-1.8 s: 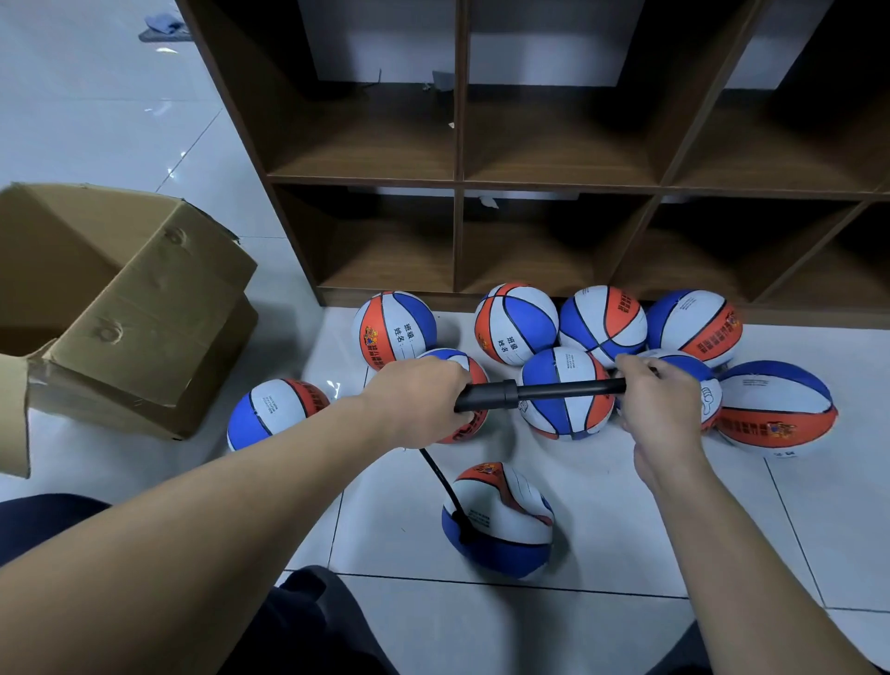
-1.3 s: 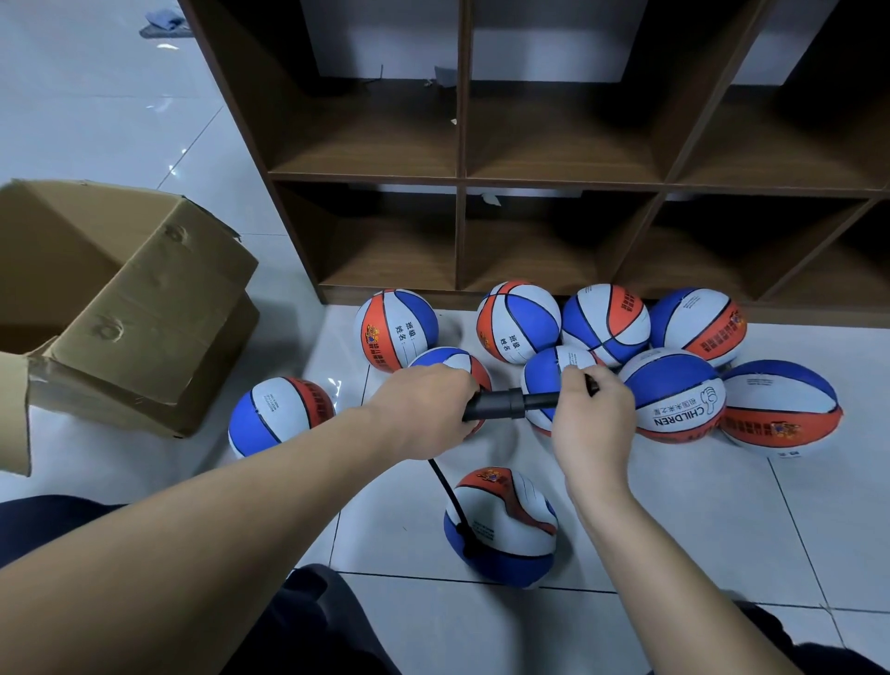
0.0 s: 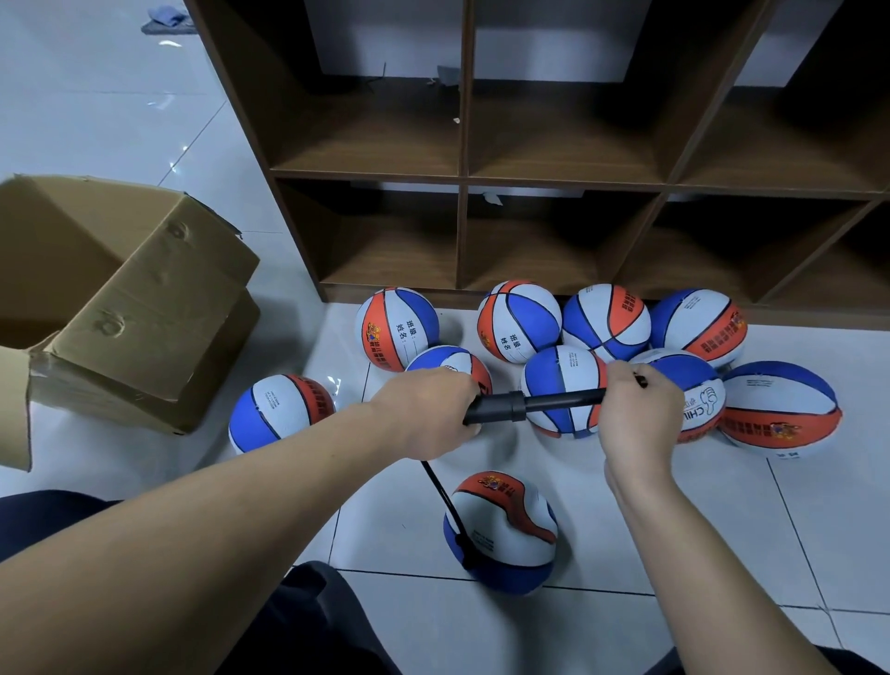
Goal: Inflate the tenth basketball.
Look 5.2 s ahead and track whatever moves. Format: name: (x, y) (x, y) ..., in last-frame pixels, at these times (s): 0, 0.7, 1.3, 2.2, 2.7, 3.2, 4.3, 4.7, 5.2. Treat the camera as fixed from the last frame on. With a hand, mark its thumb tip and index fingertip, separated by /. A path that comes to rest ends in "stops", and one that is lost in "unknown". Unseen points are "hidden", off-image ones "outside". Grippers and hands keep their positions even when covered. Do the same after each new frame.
right hand: (615, 369)/(612, 397) (541, 380)/(543, 411) (624, 367)/(636, 389) (534, 369)/(535, 412) (568, 364)/(569, 390) (620, 364)/(613, 391) (558, 358)/(567, 391) (621, 362)/(616, 385) (556, 371)/(553, 404)

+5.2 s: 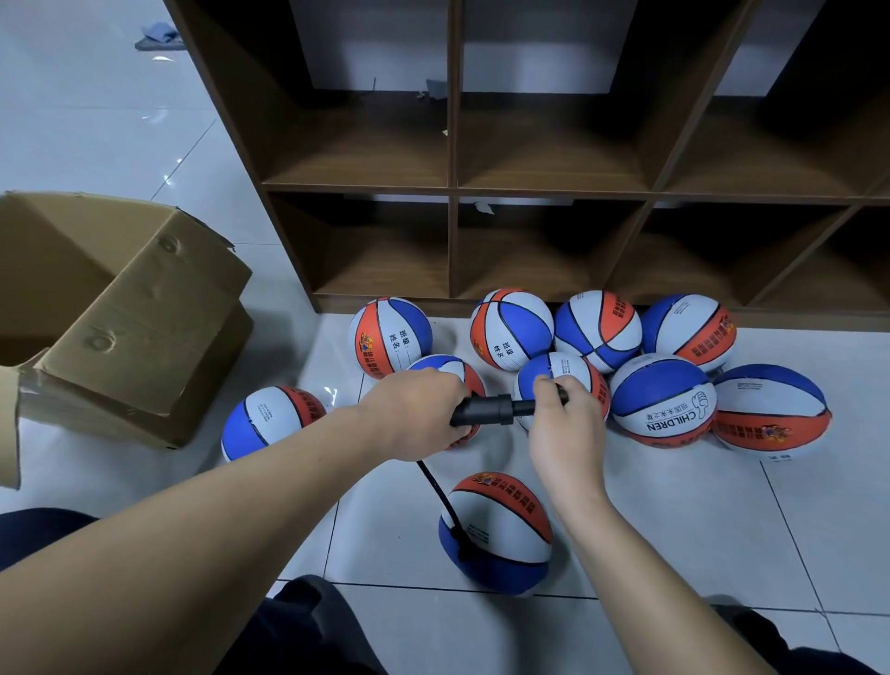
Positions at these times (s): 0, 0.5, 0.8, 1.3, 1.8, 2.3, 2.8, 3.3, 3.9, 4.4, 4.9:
right hand: (546, 379)/(543, 412) (524, 382)/(526, 415) (567, 388)/(571, 411) (592, 389)/(592, 415) (532, 386)/(526, 413) (530, 392)/(538, 415) (609, 388)/(621, 414) (543, 384)/(538, 415) (542, 386)/(549, 415) (611, 386)/(629, 406) (575, 396)/(589, 417)

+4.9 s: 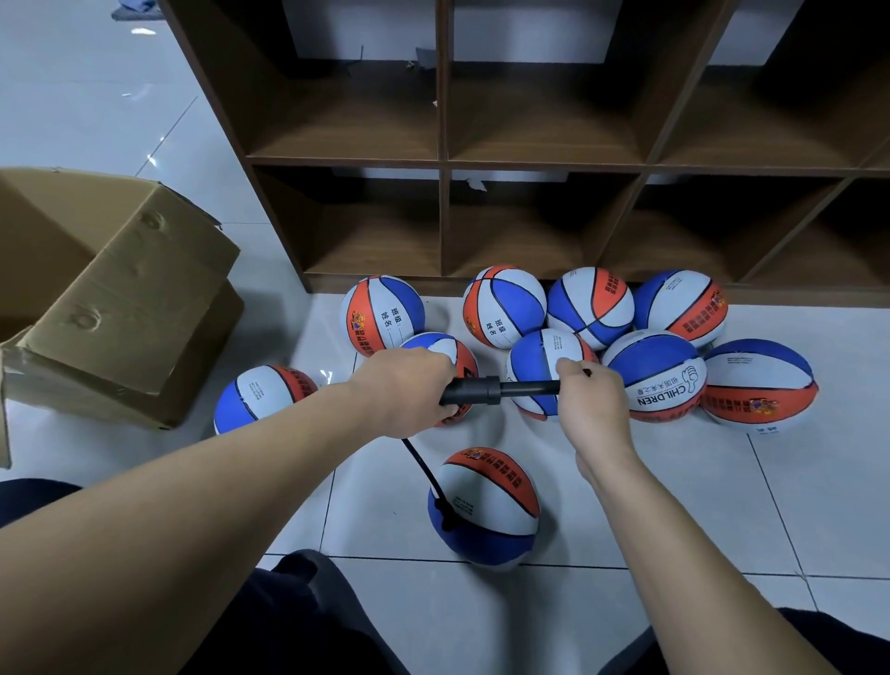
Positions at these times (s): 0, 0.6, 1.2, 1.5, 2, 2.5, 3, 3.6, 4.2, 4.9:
red, white and blue basketball: (484, 507) (476, 516) (442, 520) (452, 512) stops
right hand: (566, 369)/(579, 389) (520, 362)/(521, 402) (606, 360)/(622, 382) (600, 365)/(608, 390) (532, 372)/(534, 401) (512, 370)/(514, 397) (593, 371)/(608, 389) (522, 370)/(524, 395) (549, 374)/(563, 390) (546, 377)/(552, 402)

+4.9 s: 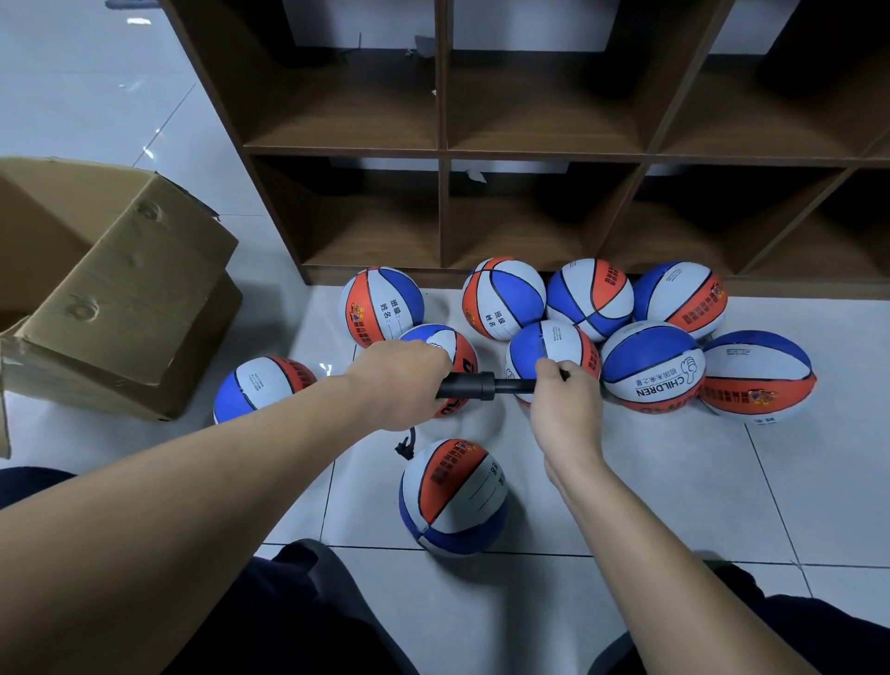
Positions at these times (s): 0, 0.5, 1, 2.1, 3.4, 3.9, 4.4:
right hand: (546, 367)/(551, 391) (515, 355)/(512, 383) (579, 349)/(587, 373) (514, 348)/(507, 379) (530, 369)/(530, 391) (536, 370)/(550, 387) (596, 361)/(604, 383)

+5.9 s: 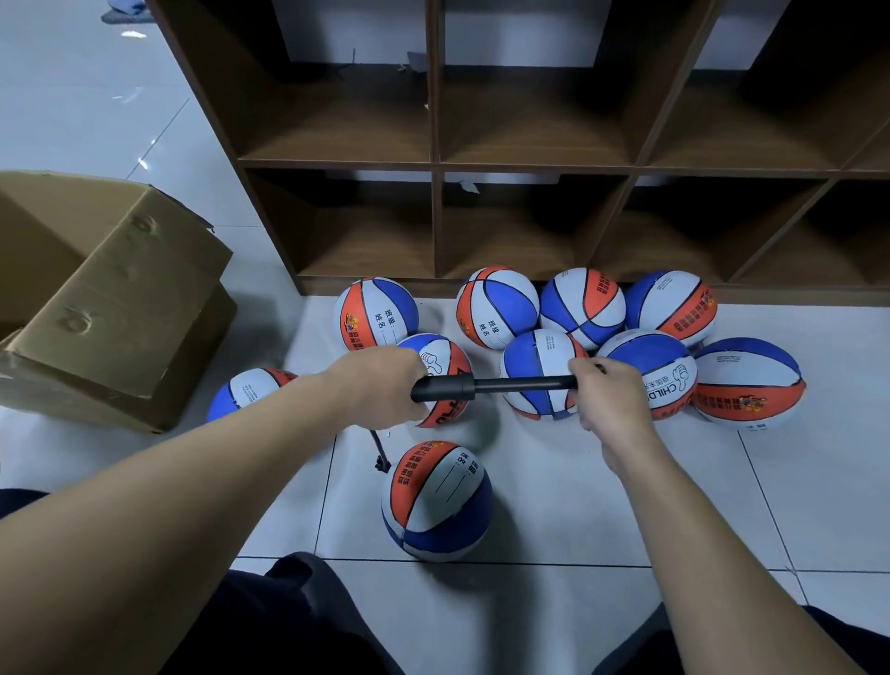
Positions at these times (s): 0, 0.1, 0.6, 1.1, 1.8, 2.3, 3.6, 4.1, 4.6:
black hand air pump: (464, 387) (463, 390) (465, 401) (467, 405) (477, 400) (471, 403) (472, 404) (470, 404) (469, 395)
left hand: (419, 402)/(403, 399) (420, 402)/(405, 400) (435, 404)/(424, 404) (439, 411)/(429, 411) (428, 402)/(425, 402) (439, 404)/(428, 407) (432, 408)/(419, 407) (445, 409)/(433, 409) (444, 404)/(428, 402)
right hand: (579, 370)/(586, 385) (577, 368)/(584, 386) (535, 379)/(534, 402) (509, 380)/(507, 407) (584, 381)/(596, 401) (525, 383)/(526, 408) (562, 387)/(568, 408) (514, 381)/(515, 404) (523, 375)/(534, 396)

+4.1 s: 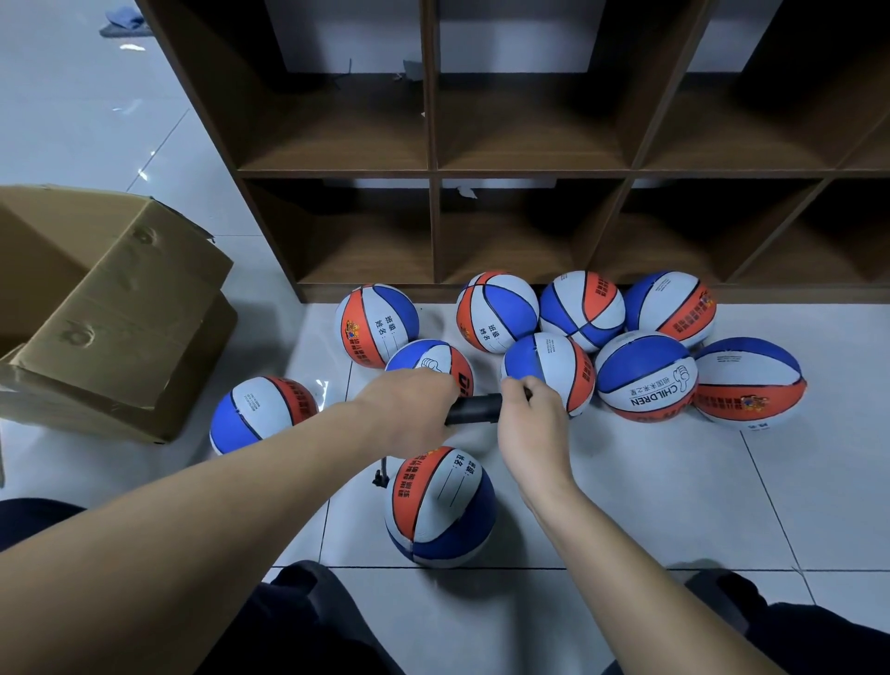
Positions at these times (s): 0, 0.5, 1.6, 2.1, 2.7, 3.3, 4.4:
left hand: (447, 415)/(435, 415) (446, 410)/(429, 408) (451, 411)/(435, 415) (450, 411)/(427, 411) (431, 408)/(422, 410) (443, 408)/(429, 412) (434, 408)/(419, 406)
right hand: (515, 386)/(517, 409) (524, 380)/(535, 400) (508, 365)/(516, 399) (513, 368)/(528, 394) (571, 376)/(579, 396) (508, 370)/(508, 399) (572, 371)/(582, 391)

